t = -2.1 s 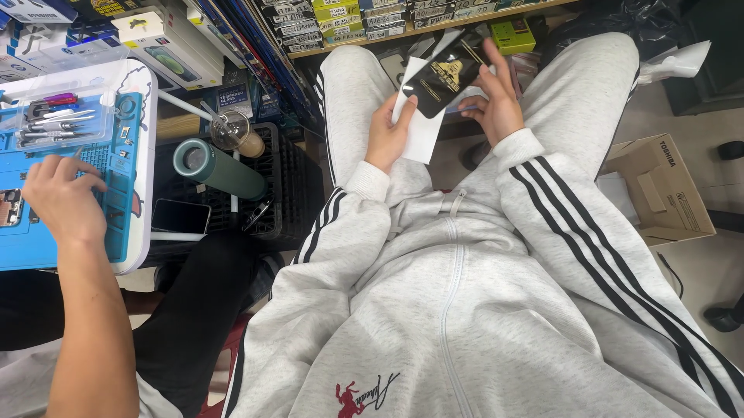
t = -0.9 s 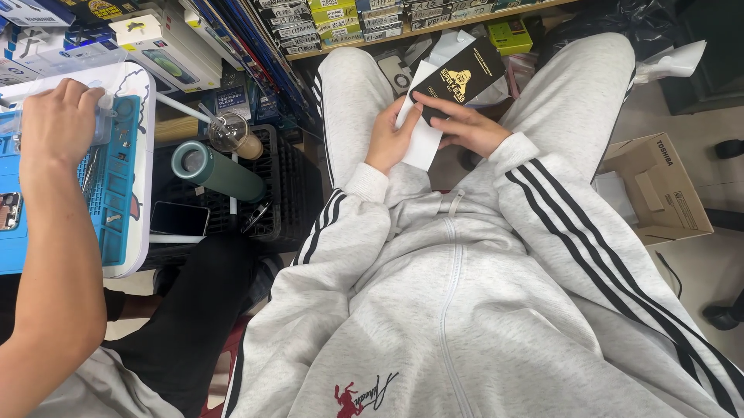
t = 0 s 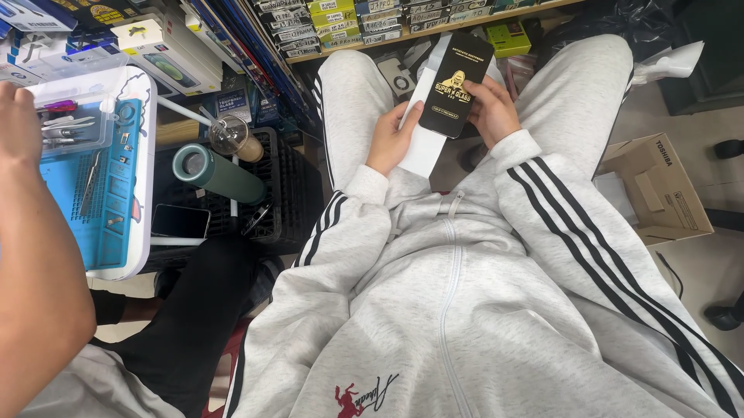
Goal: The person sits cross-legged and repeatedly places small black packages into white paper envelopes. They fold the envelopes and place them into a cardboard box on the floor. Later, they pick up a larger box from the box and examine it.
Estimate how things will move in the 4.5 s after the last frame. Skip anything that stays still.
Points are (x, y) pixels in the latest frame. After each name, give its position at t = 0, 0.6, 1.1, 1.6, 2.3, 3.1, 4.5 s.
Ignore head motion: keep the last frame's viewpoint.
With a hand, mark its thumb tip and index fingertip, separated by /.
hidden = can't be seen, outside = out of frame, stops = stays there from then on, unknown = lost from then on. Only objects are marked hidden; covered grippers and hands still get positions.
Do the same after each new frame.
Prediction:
black screen protector with gold logo: (455, 85) (498, 52) (469, 72) (457, 75) hidden hidden hidden
white paper envelope: (423, 137) (436, 128) (436, 130) (432, 127) (428, 119) (638, 186) (618, 197)
left hand: (420, 104)/(432, 113) (430, 113)/(415, 135) (428, 112)/(431, 126) (424, 109)/(428, 123) (420, 104)/(424, 112) (467, 109)/(474, 112) (483, 128)/(486, 129)
right hand: (467, 82)/(462, 77) (505, 59)/(505, 63) (475, 80)/(502, 52) (476, 78)/(482, 53) (447, 98)/(450, 79) (657, 193)/(661, 204) (625, 202)/(609, 210)

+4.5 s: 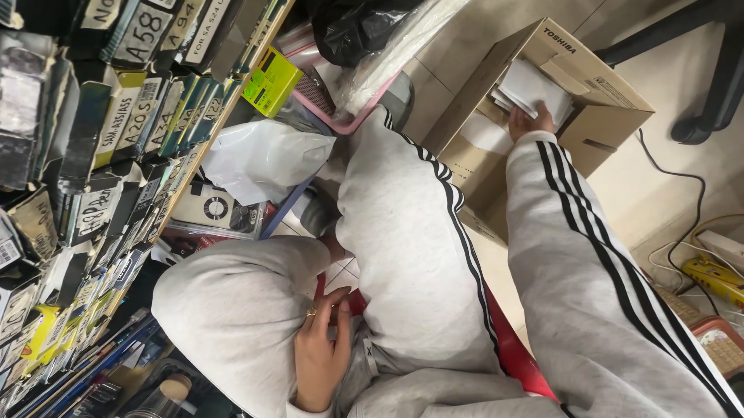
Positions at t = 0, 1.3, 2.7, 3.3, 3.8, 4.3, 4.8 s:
stack of white envelopes: (529, 95) (541, 69) (608, 105) outside outside (334, 381) (346, 326)
left hand: (343, 309)/(346, 293) (344, 306)/(346, 293) (326, 339)/(340, 311) unknown
right hand: (545, 98)/(533, 105) (566, 77)/(543, 96) (641, 115)/(654, 94) outside outside (532, 103)/(525, 104) (530, 95)/(551, 86)

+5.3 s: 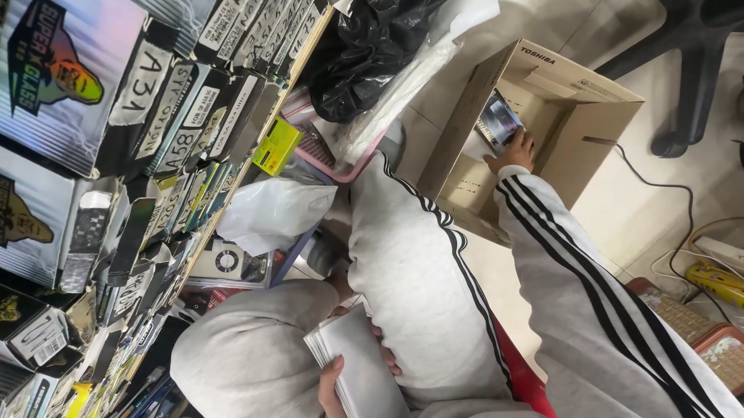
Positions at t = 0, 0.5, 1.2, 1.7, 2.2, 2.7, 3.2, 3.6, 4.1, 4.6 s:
stack of white envelopes: (357, 366) (351, 387) outside outside outside outside outside (212, 392) outside outside
anti-static tempered glass retail box: (500, 123) (499, 138) (450, 302) (297, 373) (290, 398) (293, 410) (312, 394) outside outside outside
left hand: (340, 362)/(348, 317) (335, 376)/(367, 342) outside outside outside outside/(191, 415) outside outside/(218, 374) outside/(189, 414) outside/(246, 409)
right hand: (486, 156)/(526, 124) (472, 165)/(492, 161) (409, 357)/(391, 288) (309, 410)/(280, 370) outside/(272, 383) outside/(269, 385) (294, 401)/(275, 365) outside/(236, 374) outside/(237, 400) outside

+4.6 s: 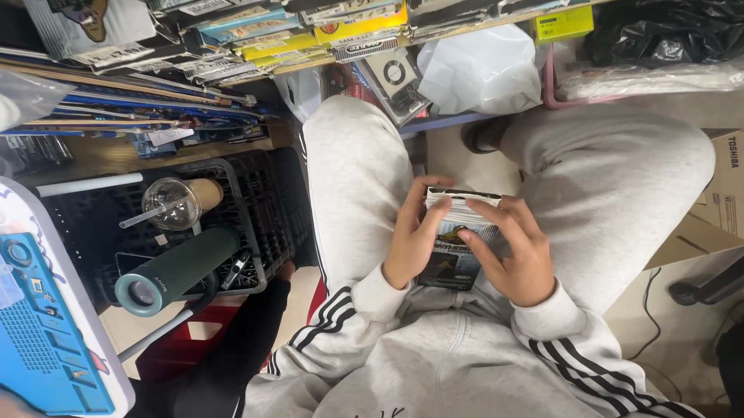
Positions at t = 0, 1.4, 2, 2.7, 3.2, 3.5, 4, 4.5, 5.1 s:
anti-static tempered glass retail box: (457, 240) (461, 254) (460, 239) (460, 245) (461, 248) (462, 247) (476, 247) (467, 263) (467, 263)
left hand: (445, 196)/(453, 178) (456, 220)/(470, 216) (464, 347)/(515, 314) outside/(1, 343) (33, 346)/(44, 351) (36, 357)/(53, 361) (474, 223)/(470, 186) (465, 233)/(478, 213) (458, 229)/(474, 220)
right hand: (465, 228)/(469, 200) (481, 230)/(481, 216) (485, 225)/(481, 212) (488, 224)/(485, 212) (489, 224)/(486, 211) (488, 223)/(486, 206) (497, 222)/(505, 197) (482, 237)/(486, 225) (489, 228)/(476, 217)

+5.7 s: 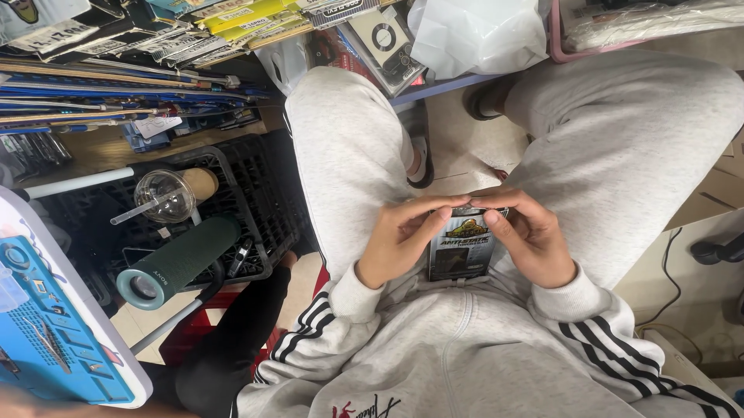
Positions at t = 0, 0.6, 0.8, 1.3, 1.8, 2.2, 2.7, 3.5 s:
anti-static tempered glass retail box: (463, 242) (459, 243) (458, 241) (462, 243) (470, 244) (476, 228) (519, 172) outside
left hand: (451, 208)/(468, 197) (453, 218)/(462, 204) (459, 232)/(460, 208) (462, 231)/(463, 213) (472, 222)/(457, 228) (436, 200)/(429, 203) (438, 147)/(435, 126) (430, 119)/(421, 98)
right hand: (483, 213)/(470, 199) (468, 223)/(465, 202) (463, 230)/(467, 208) (479, 215)/(473, 204) (477, 217)/(482, 217) (493, 215)/(492, 181) (524, 206)/(538, 169) outside

